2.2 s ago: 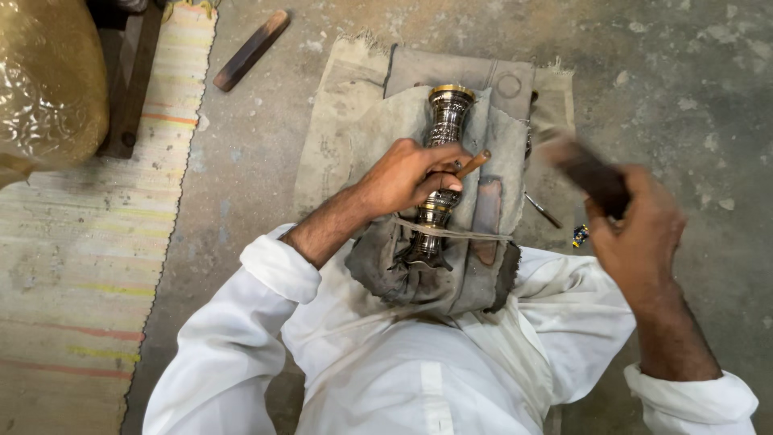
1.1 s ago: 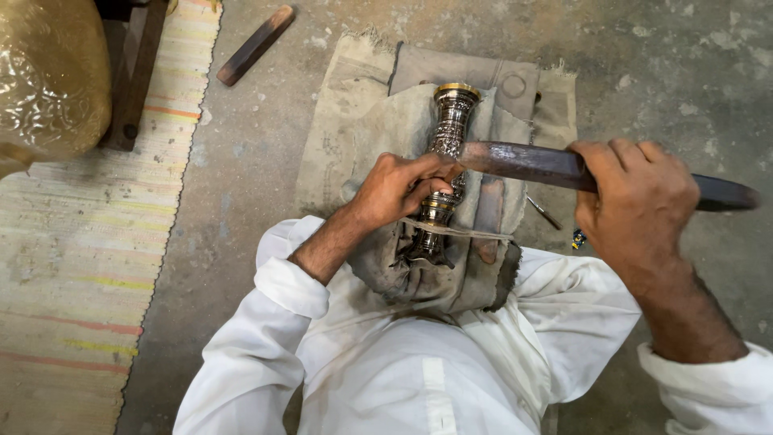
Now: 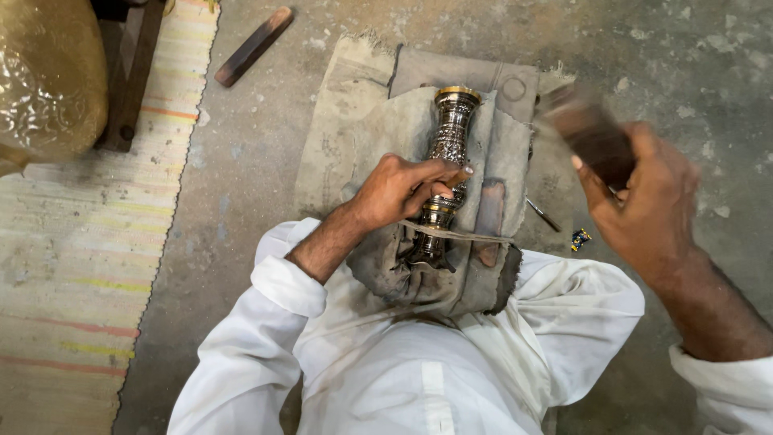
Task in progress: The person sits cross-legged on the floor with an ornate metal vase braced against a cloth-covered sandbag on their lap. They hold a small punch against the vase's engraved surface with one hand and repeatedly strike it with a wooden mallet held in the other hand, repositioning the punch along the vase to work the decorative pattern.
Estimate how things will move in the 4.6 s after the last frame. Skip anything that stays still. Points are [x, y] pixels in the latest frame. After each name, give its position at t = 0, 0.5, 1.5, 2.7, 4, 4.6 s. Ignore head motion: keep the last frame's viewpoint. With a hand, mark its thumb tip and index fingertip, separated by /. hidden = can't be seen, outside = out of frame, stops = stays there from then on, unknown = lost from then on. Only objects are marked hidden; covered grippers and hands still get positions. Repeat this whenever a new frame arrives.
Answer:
dark wooden mallet stick: [604, 147] [630, 174] [534, 214] [466, 285] [533, 278] [578, 215]
small orange-brown punch: [455, 180] [457, 176] [415, 191] [469, 289] [478, 206] [485, 203]
large engraved metal vase: [444, 176] [444, 176] [444, 176] [424, 204] [429, 229] [429, 229]
left hand: [436, 187]/[458, 167] [435, 186]/[459, 161] [419, 208]/[415, 184] [451, 307]/[460, 286] [471, 232]/[476, 200] [477, 228]/[484, 194]
right hand: [586, 175]/[590, 145] [598, 174]/[603, 149] [525, 234]/[535, 216] [440, 296]/[447, 291] [516, 292]/[508, 266] [565, 237]/[577, 213]

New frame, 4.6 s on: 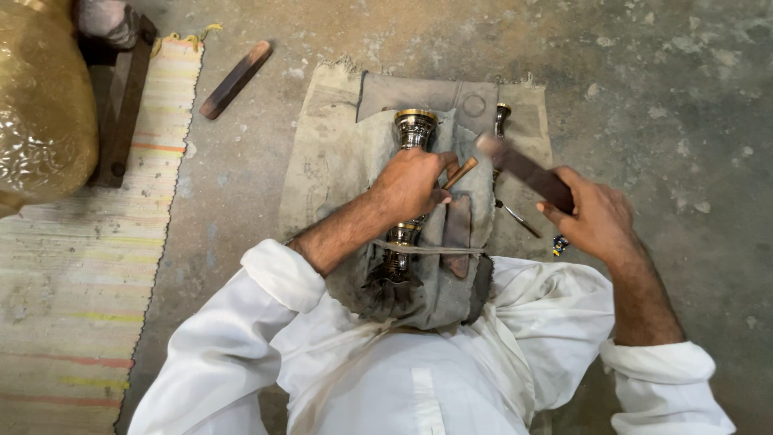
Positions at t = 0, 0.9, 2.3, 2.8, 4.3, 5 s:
dark wooden mallet stick: [550, 187] [536, 183] [539, 173] [538, 186] [537, 150] [533, 142]
small orange-brown punch: [457, 175] [450, 175] [446, 177] [444, 178] [433, 171] [428, 173]
left hand: [450, 200]/[455, 167] [445, 198]/[447, 172] [439, 199]/[440, 172] [438, 201]/[440, 176] [428, 193]/[431, 171] [424, 196]/[425, 172]
right hand: [539, 210]/[549, 186] [527, 201]/[540, 185] [524, 197]/[539, 180] [526, 192]/[540, 174] [527, 177]/[538, 160] [525, 167]/[538, 151]

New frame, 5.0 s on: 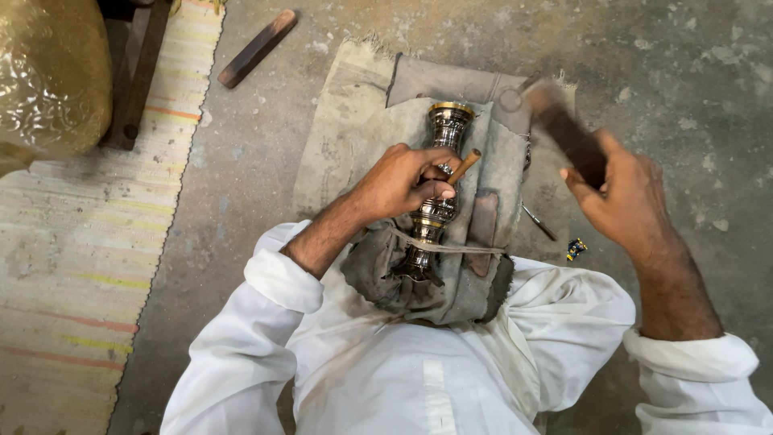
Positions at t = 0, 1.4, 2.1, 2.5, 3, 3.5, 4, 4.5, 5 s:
dark wooden mallet stick: [582, 151] [580, 151] [578, 137] [565, 106] [574, 157] [528, 270] [511, 255] [512, 251] [525, 250]
small orange-brown punch: [459, 170] [447, 164] [440, 163] [435, 160] [395, 157] [493, 266] [437, 210] [432, 163] [479, 187]
large engraved metal vase: [436, 195] [436, 195] [436, 195] [436, 195] [436, 195] [440, 181] [458, 171] stops
left hand: [451, 195]/[456, 169] [442, 187]/[448, 163] [436, 180]/[443, 154] [432, 179]/[437, 156] [407, 170]/[404, 160] [461, 278]/[484, 251] [439, 229]/[445, 215] [431, 183]/[434, 157] [469, 196]/[483, 175]
right hand: [567, 177]/[586, 162] [564, 156]/[570, 132] [562, 144]/[560, 118] [566, 135]/[562, 105] [563, 179]/[562, 156] [511, 249]/[511, 252] [489, 235]/[491, 243] [495, 233]/[495, 231] [504, 248]/[512, 237]

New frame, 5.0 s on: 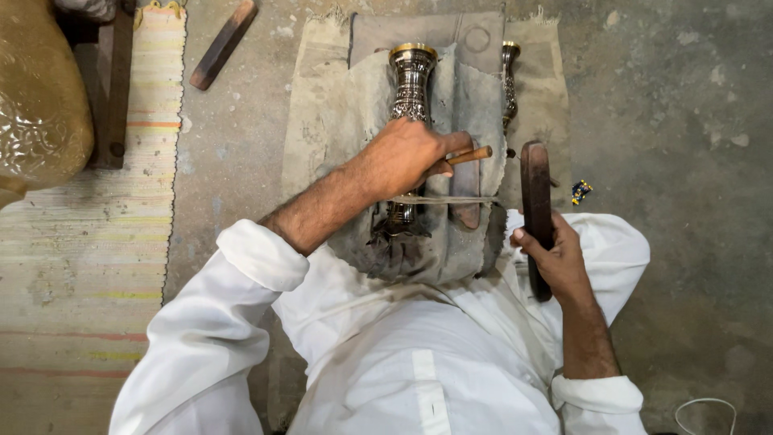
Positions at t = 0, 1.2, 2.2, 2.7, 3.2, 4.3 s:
dark wooden mallet stick: [537, 221] [577, 202] [590, 193] [602, 180] [625, 164] [636, 130]
small orange-brown punch: [463, 157] [480, 163] [488, 158] [490, 155] [485, 151] [472, 141]
left hand: [453, 171]/[465, 142] [465, 172]/[483, 151] [476, 167]/[493, 144] [476, 166]/[495, 141] [475, 166]/[486, 141] [448, 152]/[473, 128]
right hand: [511, 225]/[519, 209] [563, 211]/[583, 192] [581, 201]/[603, 180] [589, 194]/[615, 176] [599, 185]/[615, 161] [610, 135]/[619, 105]

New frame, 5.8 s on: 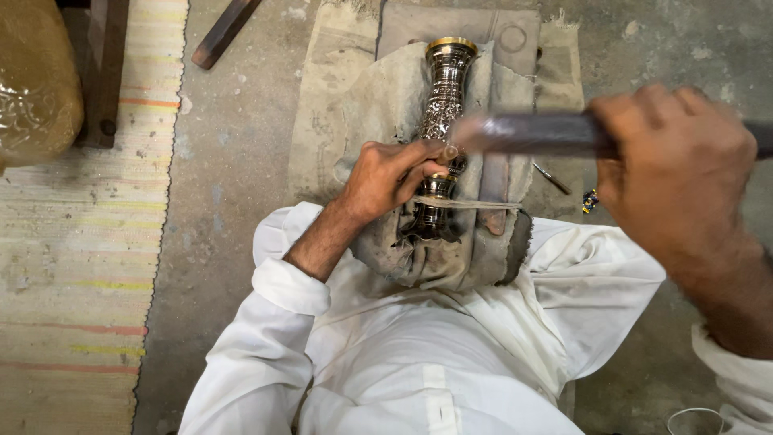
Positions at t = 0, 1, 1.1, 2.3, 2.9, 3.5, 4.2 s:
dark wooden mallet stick: [628, 137] [614, 119] [588, 131] [587, 162] [575, 169] [589, 165] [570, 168]
small orange-brown punch: [446, 156] [412, 136] [361, 117] [490, 135] [487, 133] [491, 130] [484, 118]
left hand: [430, 167]/[440, 144] [413, 144]/[413, 137] [385, 128]/[377, 119] [475, 153]/[482, 124] [474, 151]/[479, 124] [478, 150]/[486, 120] [480, 138]/[485, 109]
right hand: [611, 141]/[595, 116] [598, 141]/[592, 98] [576, 159]/[606, 115] [549, 178]/[571, 156] [563, 175]/[579, 153] [563, 181]/[579, 162] [560, 186]/[574, 161]

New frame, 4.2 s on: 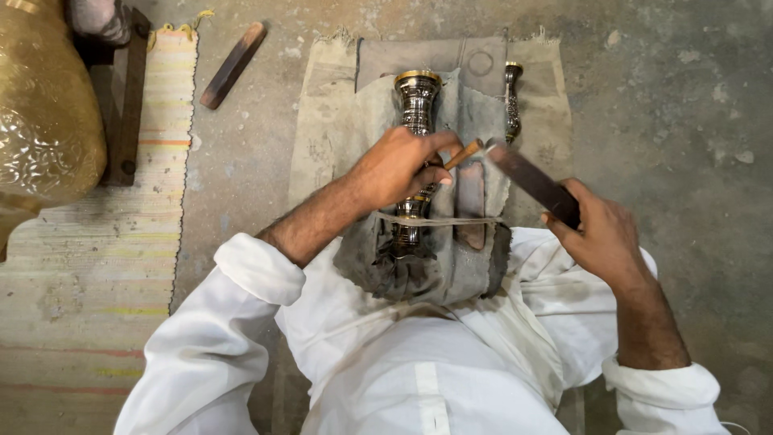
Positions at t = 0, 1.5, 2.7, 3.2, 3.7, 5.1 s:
dark wooden mallet stick: [556, 199] [567, 207] [582, 186] [578, 195] [578, 197] [604, 176]
small orange-brown punch: [458, 158] [474, 165] [459, 159] [466, 159] [470, 162] [473, 151]
right hand: [547, 217]/[560, 192] [555, 214]/[576, 196] [552, 196]/[576, 182] [567, 200]/[582, 174] [564, 204]/[588, 190] [577, 200]/[591, 167]

